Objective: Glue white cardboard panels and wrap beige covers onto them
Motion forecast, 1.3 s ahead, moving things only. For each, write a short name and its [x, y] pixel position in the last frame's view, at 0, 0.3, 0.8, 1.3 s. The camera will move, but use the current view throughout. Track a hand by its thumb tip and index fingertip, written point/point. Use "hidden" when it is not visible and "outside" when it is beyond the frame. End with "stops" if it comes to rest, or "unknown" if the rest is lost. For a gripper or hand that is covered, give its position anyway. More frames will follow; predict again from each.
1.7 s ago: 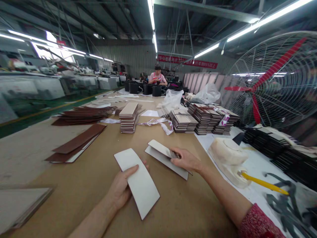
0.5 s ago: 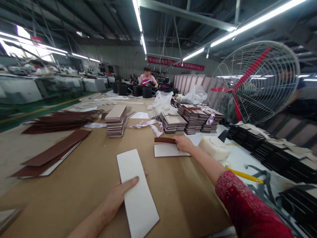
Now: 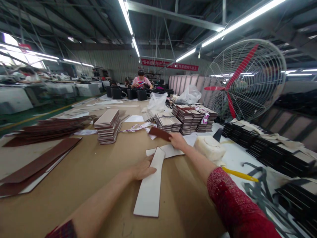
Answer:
white panel with brown back: [160, 134] [174, 113] [164, 169] [165, 161]
white panel with brown back: [150, 183] [149, 176] [110, 201] [107, 197]
left hand: [157, 170]/[161, 159] [154, 164]/[156, 158] [112, 184]/[119, 179] [111, 189]/[116, 182]
right hand: [169, 136]/[171, 133] [184, 123]/[181, 118] [164, 175]/[164, 161] [162, 158]/[165, 149]

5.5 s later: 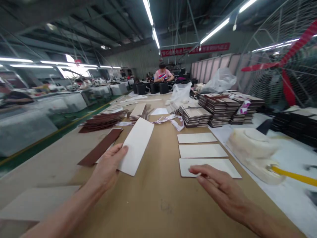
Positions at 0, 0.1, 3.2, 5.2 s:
white panel with brown back: [136, 146] [160, 158] [171, 197] [171, 197]
bunch of brown and white panels: [102, 147] [102, 147] [112, 158] [89, 230]
left hand: [137, 149]/[138, 149] [152, 160]/[152, 159] [115, 171]/[120, 157] [88, 226]/[98, 201]
right hand: [202, 180]/[192, 171] [192, 172]/[184, 162] [175, 197]/[170, 199] unknown

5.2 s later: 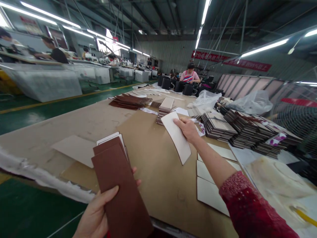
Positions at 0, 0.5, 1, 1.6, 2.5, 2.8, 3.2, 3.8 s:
bunch of brown and white panels: [120, 188] [126, 181] [134, 177] [112, 184] [123, 186] [104, 193] [95, 193] [117, 188]
white panel with brown back: hidden hidden hidden [172, 130] [165, 146] stops
white panel with brown back: hidden hidden hidden hidden [139, 176] [168, 134] [151, 163] [160, 157]
left hand: [121, 186]/[124, 169] [130, 182]/[134, 174] [137, 169]/[133, 160] [121, 177]/[118, 166] [137, 173]/[135, 163] [115, 178]/[115, 168] [104, 181]/[108, 168] [132, 176]/[123, 163]

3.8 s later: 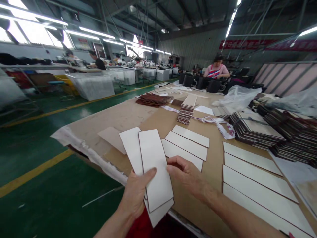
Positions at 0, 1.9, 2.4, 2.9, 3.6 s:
bunch of brown and white panels: [144, 175] [147, 109] [145, 116] [144, 123] [144, 123]
white panel with brown back: [156, 169] [168, 172] [168, 172] [168, 172] [179, 186]
left hand: [157, 167]/[148, 155] [146, 105]/[144, 105] unknown

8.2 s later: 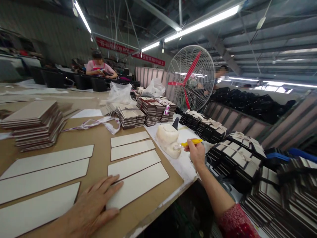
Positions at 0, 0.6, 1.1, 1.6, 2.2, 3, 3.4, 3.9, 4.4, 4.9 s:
yellow-handled glue brush: [190, 143] [192, 144] [198, 143] [142, 125] [131, 130] [135, 130] [146, 127] [149, 124] [144, 124] [128, 132]
left hand: [116, 206]/[123, 183] [115, 207]/[122, 182] [112, 181]/[117, 165] [119, 155]/[118, 144] [118, 154]/[117, 147] [115, 154]/[116, 148] [114, 153]/[116, 149] [113, 153]/[115, 148] [112, 153]/[114, 149] [111, 152]/[112, 152]
right hand: [188, 139]/[187, 141] [191, 140]/[191, 142] [197, 140]/[197, 140] [146, 121]/[146, 122] [132, 124]/[132, 125] [136, 124]/[137, 125] [145, 121]/[147, 121] [147, 121]/[150, 121] [142, 120]/[144, 121] [127, 125]/[128, 127]

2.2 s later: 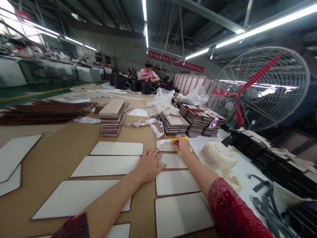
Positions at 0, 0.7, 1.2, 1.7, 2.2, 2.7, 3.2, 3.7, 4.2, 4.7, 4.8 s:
yellow-handled glue brush: [175, 139] [179, 140] [189, 140] [194, 138] [191, 137] [173, 141] [185, 141] [197, 140] [193, 144] [178, 152] [178, 151]
left hand: [164, 164]/[163, 155] [162, 163]/[162, 156] [161, 162]/[161, 157] [160, 161]/[161, 156] [159, 161]/[159, 157] [159, 160]/[159, 159] [158, 160]/[159, 159] [158, 160]/[158, 159] [155, 152]/[156, 151] [154, 179]/[160, 175] [155, 180]/[160, 175]
right hand: [177, 134]/[176, 135] [181, 134]/[180, 135] [191, 133]/[191, 134] [193, 134]/[195, 134] [189, 132]/[191, 133] [174, 135]/[173, 136] [183, 136]/[183, 137] [195, 136]/[196, 136] [193, 137]/[191, 139] [179, 143]/[178, 145] [178, 143]/[177, 145]

